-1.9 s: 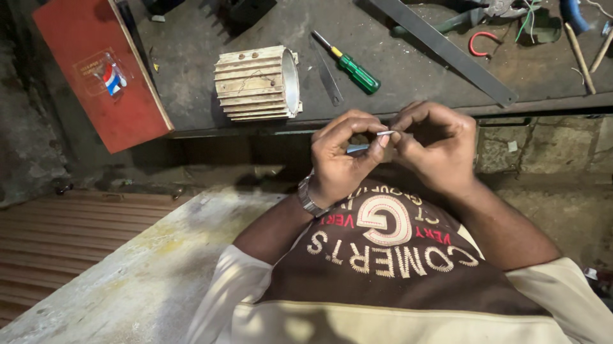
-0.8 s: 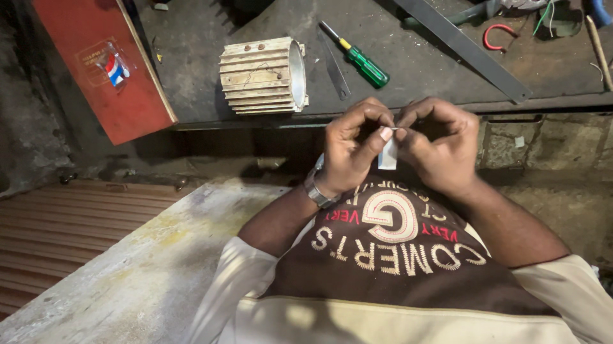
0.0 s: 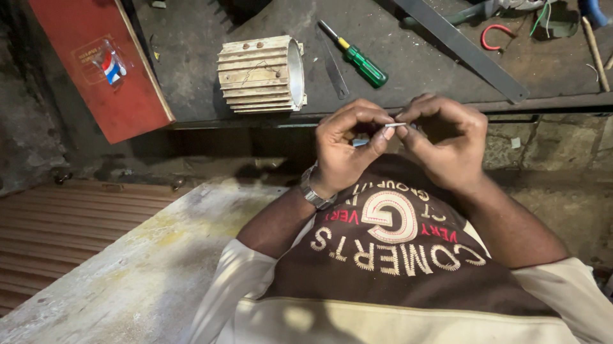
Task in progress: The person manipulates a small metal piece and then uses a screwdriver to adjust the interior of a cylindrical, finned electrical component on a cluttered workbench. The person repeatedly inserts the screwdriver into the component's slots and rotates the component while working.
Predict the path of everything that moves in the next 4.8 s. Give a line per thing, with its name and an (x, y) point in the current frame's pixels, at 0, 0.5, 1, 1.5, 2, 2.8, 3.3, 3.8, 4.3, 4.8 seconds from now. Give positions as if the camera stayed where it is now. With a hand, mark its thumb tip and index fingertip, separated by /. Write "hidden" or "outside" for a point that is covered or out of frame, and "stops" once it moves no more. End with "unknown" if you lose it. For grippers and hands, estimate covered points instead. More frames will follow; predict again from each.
small thin silvery strip: (395, 125) (389, 129) (398, 124) (396, 141) (394, 168) (397, 153) (391, 152) (385, 161) (384, 134) (393, 133)
left hand: (390, 128)/(387, 122) (386, 132)/(384, 124) (397, 127)/(392, 116) (393, 147)/(381, 137) (384, 155)/(383, 146) (389, 151)/(381, 140) (386, 158)/(377, 147) (377, 155)/(374, 145) (376, 139)/(370, 131) (389, 133)/(380, 126)
right hand: (402, 129)/(409, 120) (398, 130)/(405, 124) (400, 129)/(412, 121) (398, 143)/(407, 131) (404, 144)/(408, 138) (402, 149)/(405, 139) (399, 154)/(402, 144) (394, 149)/(399, 143) (392, 141)/(396, 130) (399, 134)/(404, 126)

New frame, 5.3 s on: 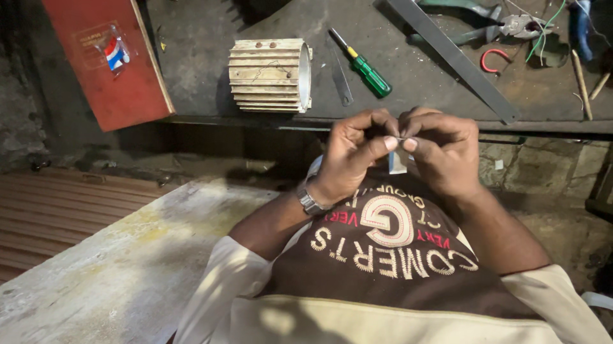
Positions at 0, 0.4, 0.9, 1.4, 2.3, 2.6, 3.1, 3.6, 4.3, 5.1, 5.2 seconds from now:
small thin silvery strip: (397, 156) (394, 139) (388, 136) (403, 157) (395, 136) (395, 133) (394, 138) (387, 150) (383, 156) (375, 140) (380, 141)
long flat steel ruler: (452, 57) (452, 57) (452, 57) (452, 57) (452, 57) (452, 57) (452, 57) (452, 57) (452, 57) (472, 1) outside
left hand: (390, 141)/(393, 138) (388, 146)/(388, 138) (385, 138)/(381, 132) (365, 132)/(359, 126) (386, 137)/(385, 134) (385, 135)/(384, 134) (385, 134)/(384, 136) (385, 144)/(381, 142) (380, 148)/(381, 148) (373, 128)/(371, 127) (377, 129)/(377, 128)
right hand: (408, 142)/(406, 136) (403, 140)/(406, 134) (393, 140)/(400, 133) (409, 140)/(411, 136) (400, 141)/(402, 137) (399, 141)/(398, 132) (398, 145)/(404, 136) (394, 154)/(398, 143) (411, 153)/(414, 148) (483, 25)/(487, 2) outside

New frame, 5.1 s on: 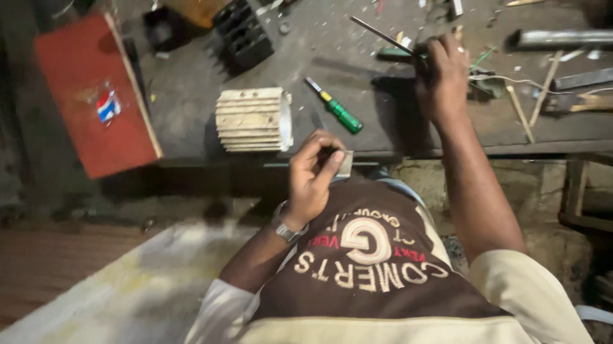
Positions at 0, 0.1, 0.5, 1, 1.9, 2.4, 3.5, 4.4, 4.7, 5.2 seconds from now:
small thin silvery strip: (344, 163) (348, 164) (353, 167) (343, 164) (347, 164) (348, 165) (340, 155) (333, 152) (341, 151) (340, 155)
long flat steel ruler: (412, 53) (423, 35) (396, 78) (353, 148) (357, 147) (355, 142) (351, 118) (366, 133) (346, 140) (352, 155)
left hand: (341, 153)/(339, 153) (344, 154)/(344, 153) (344, 160)/(344, 157) (337, 162)/(337, 151) (344, 163)/(342, 160) (328, 158)/(330, 155) (340, 163)/(336, 150) (340, 159)/(341, 153) (346, 159)/(349, 157) (349, 173)/(351, 169)
right hand: (423, 70)/(422, 53) (431, 48)/(429, 36) outside (352, 166)/(345, 133) (355, 162)/(353, 140) (361, 158)/(360, 138) (350, 154)/(357, 117) (356, 155)/(366, 124) (355, 160)/(348, 122) (357, 166)/(349, 154)

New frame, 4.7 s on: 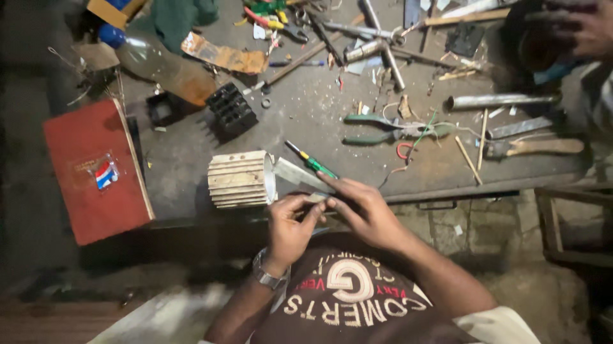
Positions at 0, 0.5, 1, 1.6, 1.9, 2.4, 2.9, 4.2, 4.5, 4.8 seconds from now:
small thin silvery strip: (318, 198) (319, 202) (318, 203) (320, 204) (307, 206) (322, 202) (310, 207) (320, 212) (321, 212) (323, 218)
long flat steel ruler: (321, 187) (329, 201) (327, 199) (329, 198) (375, 165) (332, 198) (394, 162) (355, 190) stops
left hand: (323, 205)/(325, 203) (328, 217)/(329, 214) (330, 217)/(327, 217) (330, 217)/(328, 215) (318, 214)/(316, 212) (328, 217)/(326, 210) (320, 222)/(320, 216) (315, 212)/(313, 207) stops
right hand: (330, 204)/(321, 173) (334, 211)/(326, 201) (336, 208)/(333, 199) (338, 209)/(335, 202) (369, 176)/(369, 163) (334, 211)/(326, 200) (384, 162)/(388, 158) (329, 208)/(342, 196) (328, 211)/(343, 194) (331, 213)/(341, 192)

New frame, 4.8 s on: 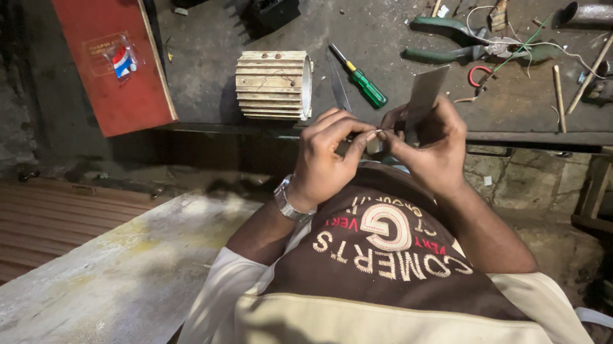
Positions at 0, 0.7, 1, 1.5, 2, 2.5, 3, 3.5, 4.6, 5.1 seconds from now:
small thin silvery strip: (375, 141) (384, 137) (384, 139) (386, 140) (374, 135) (384, 132) (391, 135) (389, 132) (383, 135) (384, 133)
long flat steel ruler: (420, 108) (432, 114) (432, 115) (440, 122) (410, 127) (456, 127) (464, 103) (454, 102) (437, 113) (434, 116)
left hand: (368, 134)/(368, 129) (377, 139)/(377, 129) (376, 139)/(376, 131) (377, 141)/(376, 134) (369, 137)/(369, 132) (382, 136)/(380, 132) (386, 138)/(385, 134) (385, 138)/(382, 129) (375, 130)/(379, 127) (380, 137)/(377, 131)
right hand: (385, 138)/(404, 113) (389, 137)/(420, 120) (390, 140)/(420, 123) (393, 140)/(426, 121) (381, 141)/(404, 131) (392, 135)/(429, 125) (396, 136)/(432, 116) (398, 132)/(429, 110) (390, 134)/(423, 118) (390, 135)/(424, 118)

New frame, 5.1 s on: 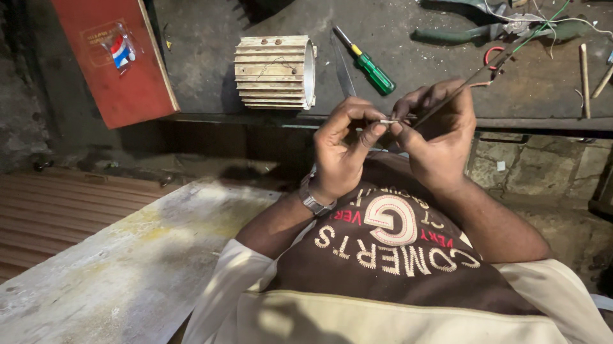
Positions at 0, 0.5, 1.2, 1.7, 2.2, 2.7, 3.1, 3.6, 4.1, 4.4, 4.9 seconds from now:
small thin silvery strip: (387, 122) (385, 125) (379, 122) (384, 118) (380, 121) (375, 120) (381, 123) (380, 129) (366, 116) (359, 118) (367, 107)
long flat steel ruler: (443, 103) (441, 104) (435, 100) (442, 92) (435, 89) (372, 91) (387, 105) (392, 107) (445, 82) (397, 86) (427, 80)
left hand: (382, 127)/(380, 121) (381, 127)/(379, 121) (370, 120)/(372, 116) (378, 123)/(378, 117) (373, 121)/(376, 120) (366, 117)/(373, 105) (374, 122)/(376, 119) (372, 129)/(370, 121) (359, 120)/(360, 106) (368, 121)/(362, 96) (376, 121)/(380, 109)
right hand: (394, 125)/(431, 105) (391, 127)/(428, 110) (380, 131)/(420, 106) (390, 120)/(423, 98) (382, 122)/(415, 99) (388, 116)/(383, 85) (389, 123)/(387, 91) (391, 128)/(394, 102) (436, 103)/(453, 63) (394, 125)/(402, 73) (387, 115)/(396, 66)

